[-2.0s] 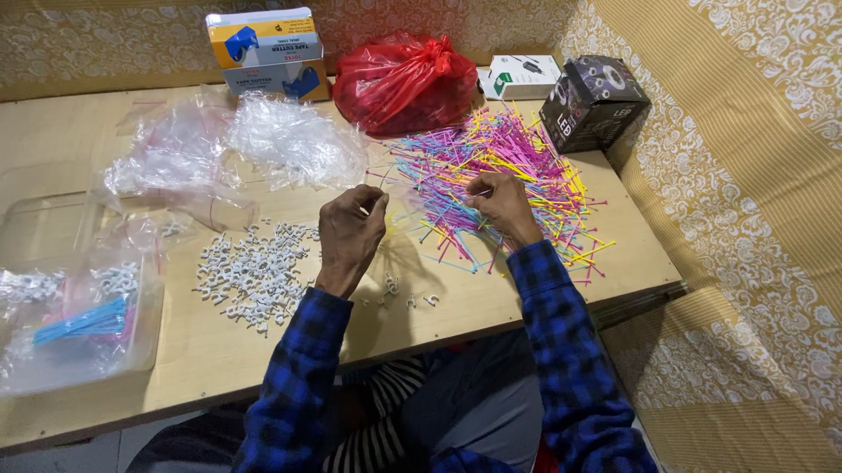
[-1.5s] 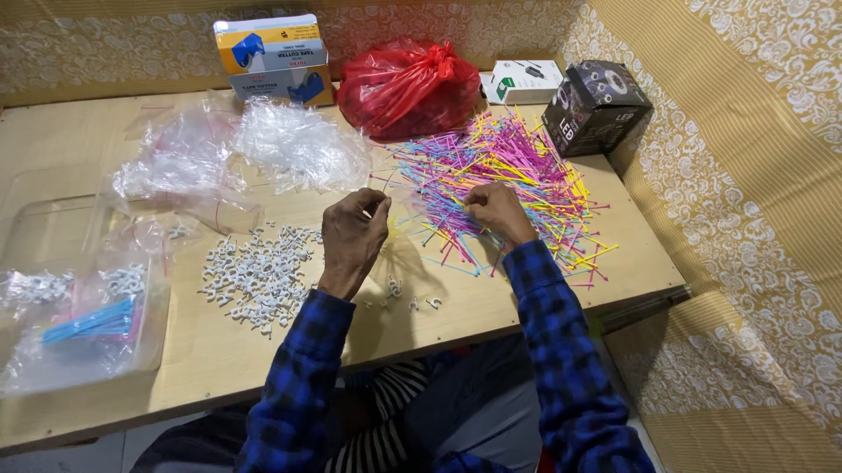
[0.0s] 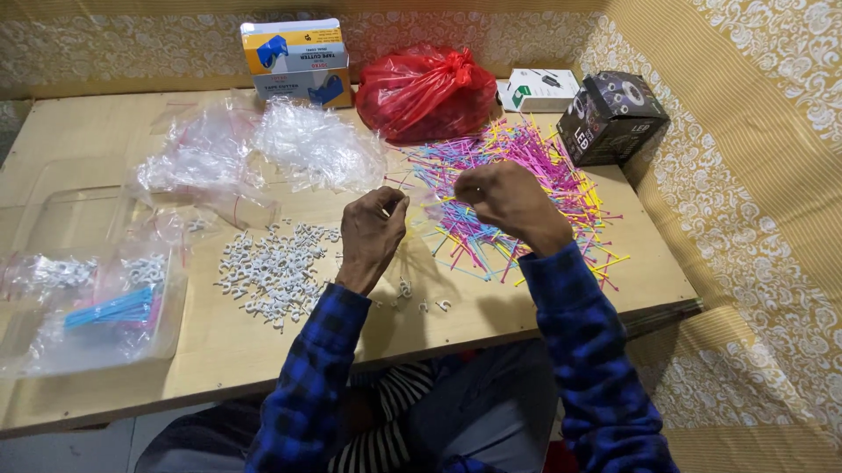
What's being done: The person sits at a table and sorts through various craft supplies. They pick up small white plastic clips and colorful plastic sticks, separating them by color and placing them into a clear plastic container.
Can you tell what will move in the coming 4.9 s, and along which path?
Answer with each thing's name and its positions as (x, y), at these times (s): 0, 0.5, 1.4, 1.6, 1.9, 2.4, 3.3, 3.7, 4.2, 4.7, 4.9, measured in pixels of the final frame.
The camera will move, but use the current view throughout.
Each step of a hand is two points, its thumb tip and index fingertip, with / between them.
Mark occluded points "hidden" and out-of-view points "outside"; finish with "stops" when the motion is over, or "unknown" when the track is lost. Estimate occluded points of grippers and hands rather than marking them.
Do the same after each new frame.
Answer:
few yellow plastic sticks: hidden hidden hidden hidden hidden hidden (464, 203) (468, 196) (473, 187) (485, 181) (485, 177)
right hand: (470, 197)/(453, 191) (428, 199)/(422, 188) (489, 214)/(484, 201) (483, 216)/(474, 196) (456, 225)/(456, 223) (478, 208)/(474, 203) (469, 218)/(460, 196) (457, 215)/(453, 215) (473, 195)/(470, 185) (482, 177)/(485, 174) (484, 170)/(487, 167)

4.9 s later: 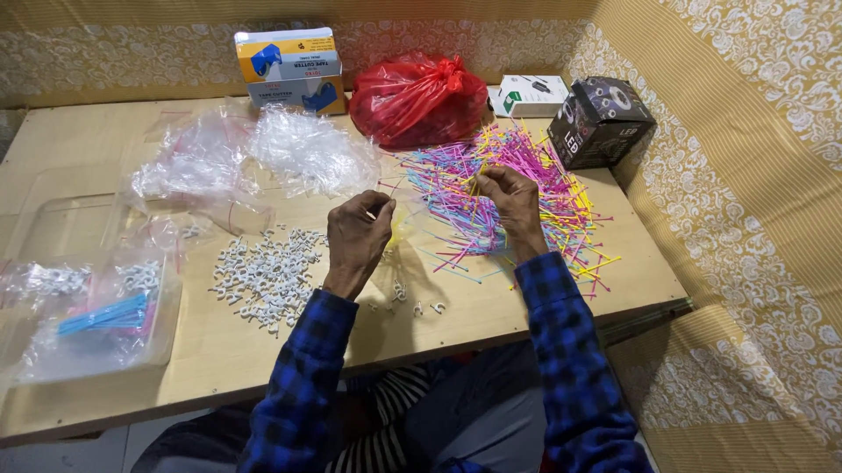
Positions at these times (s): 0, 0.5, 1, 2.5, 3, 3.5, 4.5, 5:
few yellow plastic sticks: (476, 181) (416, 192) hidden hidden hidden hidden hidden hidden
right hand: (475, 174)/(478, 172) (414, 192)/(413, 177) (448, 188)/(444, 183) (469, 174)/(466, 172) (472, 177)/(458, 154) (459, 180)/(455, 177) (462, 168)/(459, 162) (461, 171)/(455, 169)

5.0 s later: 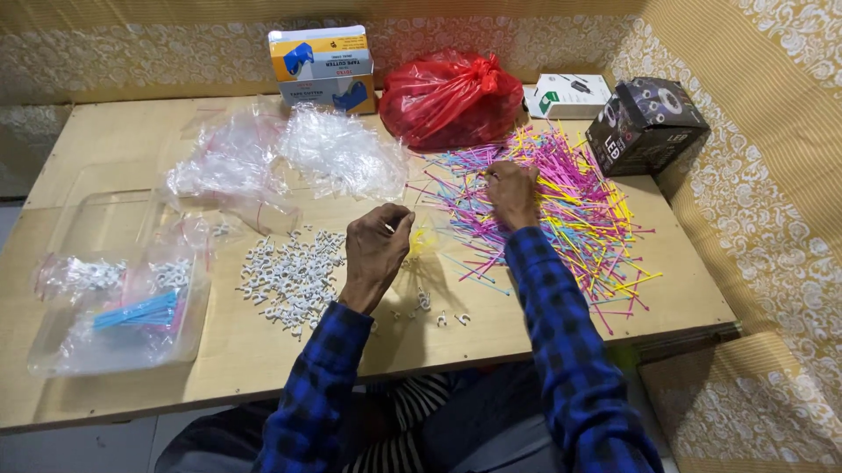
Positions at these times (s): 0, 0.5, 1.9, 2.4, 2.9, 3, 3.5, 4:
clear zip bag with yellow sticks: (421, 236) (429, 238) (420, 233) (410, 202) (399, 203) (393, 204) (390, 211) (388, 218)
left hand: (411, 214)/(412, 218) (420, 215)/(421, 219) (412, 208)/(412, 202) (394, 226)/(374, 200) (368, 206)/(366, 206) (366, 204)/(365, 201) (358, 199)/(352, 191) (360, 195)/(362, 193)
right hand: (490, 177)/(484, 175) (508, 140)/(511, 137) (442, 255)/(433, 191) (430, 194)/(437, 190) (432, 204)/(434, 191) (426, 207)/(430, 205) (405, 225)/(413, 192) (403, 232)/(402, 197)

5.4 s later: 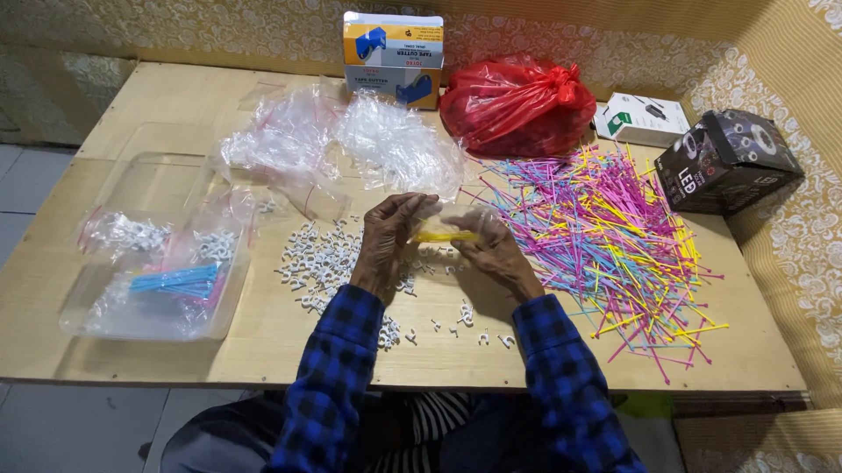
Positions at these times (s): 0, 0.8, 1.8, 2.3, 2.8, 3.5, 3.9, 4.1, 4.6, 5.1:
clear zip bag with yellow sticks: (446, 227) (462, 219) (472, 237) (470, 243) (460, 223) (464, 220) (456, 221) (454, 220) (448, 223) (441, 220)
left hand: (421, 198)/(426, 194) (411, 198)/(415, 193) (449, 224)/(445, 218) (449, 226)/(447, 223) (434, 206)/(435, 205) (437, 211)/(431, 208) (433, 208)/(428, 203) (427, 208)/(422, 206) (418, 202)/(414, 203) (406, 203)/(403, 204)
right hand: (448, 248)/(443, 227) (472, 223)/(508, 177) (504, 208)/(500, 204) (505, 200)/(503, 202) (482, 208)/(484, 195) (471, 217)/(480, 187) (461, 233)/(472, 197) (461, 234)/(464, 213) (465, 228)/(464, 212) (467, 231)/(469, 216)

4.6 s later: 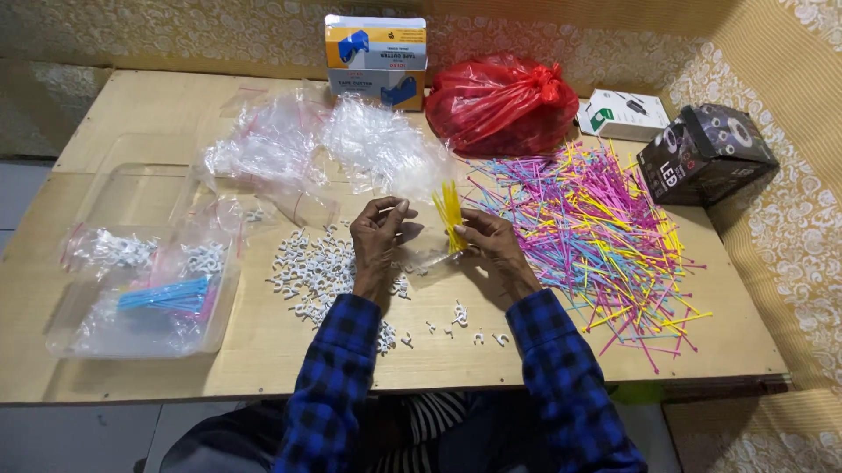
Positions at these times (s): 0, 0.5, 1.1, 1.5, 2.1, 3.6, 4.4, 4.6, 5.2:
clear zip bag with yellow sticks: (438, 221) (431, 218) (392, 211) (306, 215) (160, 294) stops
empty clear zip bag: hidden hidden hidden hidden hidden (317, 217) (326, 216) (346, 213) (359, 214)
left hand: (407, 201)/(403, 203) (395, 203)/(392, 204) (343, 221)/(344, 224) (246, 240)/(249, 242) (89, 327)/(83, 334) (271, 291)/(266, 283) (310, 226)/(297, 201) (337, 215)/(315, 199) (348, 214)/(304, 192)
right hand: (455, 226)/(453, 210) (458, 228)/(459, 213) (424, 210)/(427, 190) (344, 204)/(348, 182) (195, 272)/(197, 253) (325, 230)/(329, 193) (346, 212)/(340, 198) (363, 218)/(357, 204) (384, 210)/(386, 210)

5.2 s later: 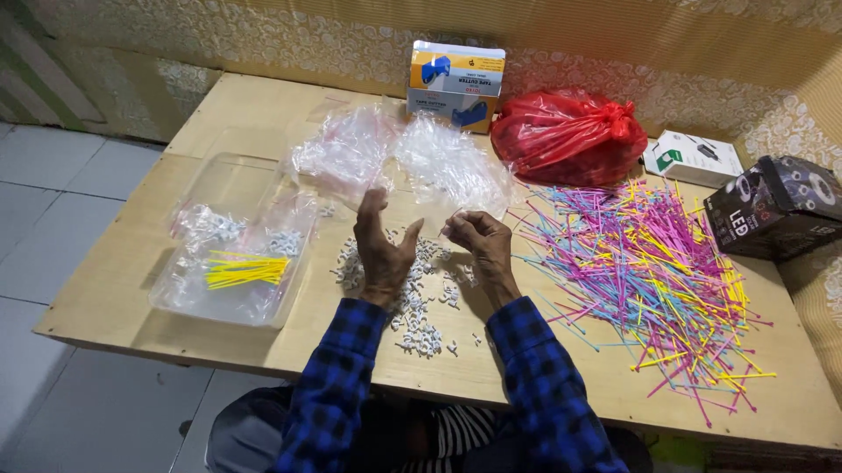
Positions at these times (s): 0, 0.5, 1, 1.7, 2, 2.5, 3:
empty clear zip bag: (429, 218) (433, 230) (431, 235) (441, 236) (438, 230) (433, 238) (417, 239)
left hand: (422, 216)/(386, 189) (431, 223)/(432, 223) (425, 231)/(435, 224) (441, 241)/(444, 234) (438, 232)/(431, 237) (429, 232)/(423, 230) (422, 246)/(412, 240)
right hand: (454, 217)/(455, 217) (440, 225)/(454, 202) (443, 245)/(430, 229) (451, 231)/(446, 231) (443, 234)/(443, 219) (436, 243)/(437, 245) (429, 250)/(441, 203)

